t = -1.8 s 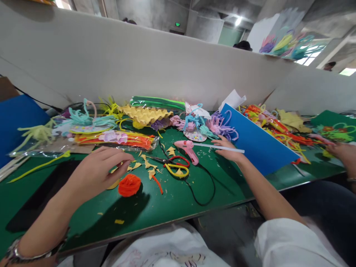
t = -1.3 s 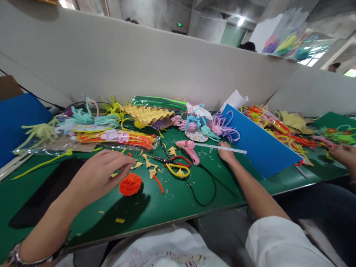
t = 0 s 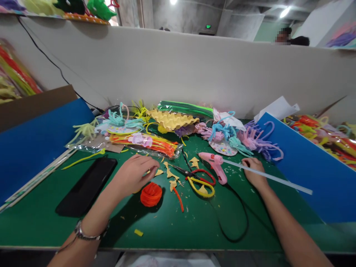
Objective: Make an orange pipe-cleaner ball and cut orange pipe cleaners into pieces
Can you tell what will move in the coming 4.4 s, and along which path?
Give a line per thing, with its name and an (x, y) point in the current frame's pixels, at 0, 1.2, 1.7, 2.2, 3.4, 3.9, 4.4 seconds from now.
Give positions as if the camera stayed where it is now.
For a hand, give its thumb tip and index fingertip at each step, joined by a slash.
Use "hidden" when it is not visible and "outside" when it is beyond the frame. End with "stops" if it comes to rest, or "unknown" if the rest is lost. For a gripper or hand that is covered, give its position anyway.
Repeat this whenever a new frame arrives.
right hand: (242, 162)/(239, 164) (234, 161)/(228, 160) (234, 161)/(227, 158) (234, 161)/(228, 157) (234, 157)/(231, 156) (236, 158)/(231, 158) (236, 158)/(230, 154)

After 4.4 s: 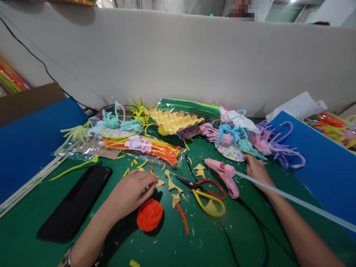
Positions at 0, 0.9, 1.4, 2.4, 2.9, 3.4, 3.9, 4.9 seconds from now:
right hand: (247, 165)/(240, 160) (229, 169)/(224, 169) (228, 162)/(221, 162) (232, 164)/(227, 166) (230, 162)/(226, 166) (220, 167)/(215, 162) (221, 168)/(217, 166) (223, 171)/(222, 173)

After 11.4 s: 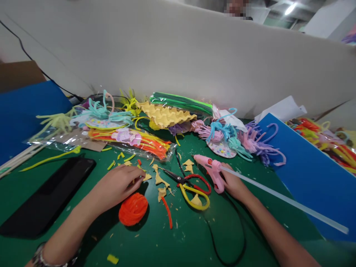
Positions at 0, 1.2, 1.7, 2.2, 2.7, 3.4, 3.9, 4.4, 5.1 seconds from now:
orange pipe-cleaner ball: (133, 209) (133, 209) (134, 209) (139, 200) (123, 189) (144, 176) (157, 170) (168, 183) (188, 160)
left hand: (143, 178)/(144, 181) (140, 176)/(141, 178) (133, 208)/(130, 192) (138, 218)/(140, 191) (109, 184)/(138, 189) (131, 168)/(151, 174) (155, 173)/(160, 166) (169, 215)/(160, 163) (179, 208)/(168, 234)
right hand: (215, 172)/(214, 176) (259, 173)/(254, 175) (221, 185)/(216, 173) (215, 183)/(214, 173) (215, 238)/(210, 233) (159, 215)/(161, 182) (162, 186)/(160, 162) (158, 208)/(169, 173) (175, 174)/(197, 143)

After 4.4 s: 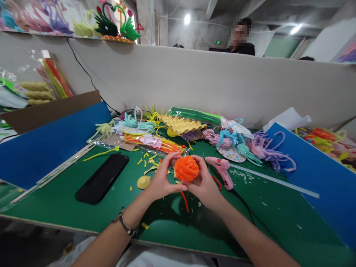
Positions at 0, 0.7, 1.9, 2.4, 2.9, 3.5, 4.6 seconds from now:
orange pipe-cleaner ball: (186, 169) (202, 151) (178, 178) (166, 171) (160, 170) (150, 170) (170, 158)
short orange pipe-cleaner piece: (185, 201) (185, 201) (185, 201) (185, 201) (181, 202) (194, 170) (188, 167)
left hand: (189, 187)/(181, 153) (196, 181)/(188, 199) (165, 166)/(176, 165) (175, 181)/(168, 159) (156, 169)/(166, 164) (145, 165)/(159, 159) (166, 159)/(165, 144)
right hand: (182, 179)/(187, 160) (194, 154)/(207, 139) (176, 189)/(177, 169) (191, 193)/(182, 194) (185, 194)/(182, 198) (198, 171)/(193, 175) (193, 169)/(188, 172)

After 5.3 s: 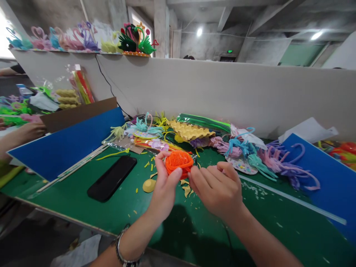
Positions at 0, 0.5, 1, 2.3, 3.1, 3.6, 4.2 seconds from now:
orange pipe-cleaner ball: (179, 164) (173, 159) (176, 161) (177, 166) (176, 166) (179, 169) (173, 164)
left hand: (179, 165)/(169, 158) (170, 160)/(162, 155) (182, 167)/(167, 152) (183, 168)/(178, 157) (187, 172)/(176, 155) (188, 175)/(183, 161) (182, 172)/(172, 154)
right hand: (189, 172)/(192, 174) (192, 169)/(189, 173) (193, 171)/(188, 172) (195, 170)/(187, 161) (188, 173)/(186, 169) (191, 172)/(188, 172) (194, 173)/(189, 175)

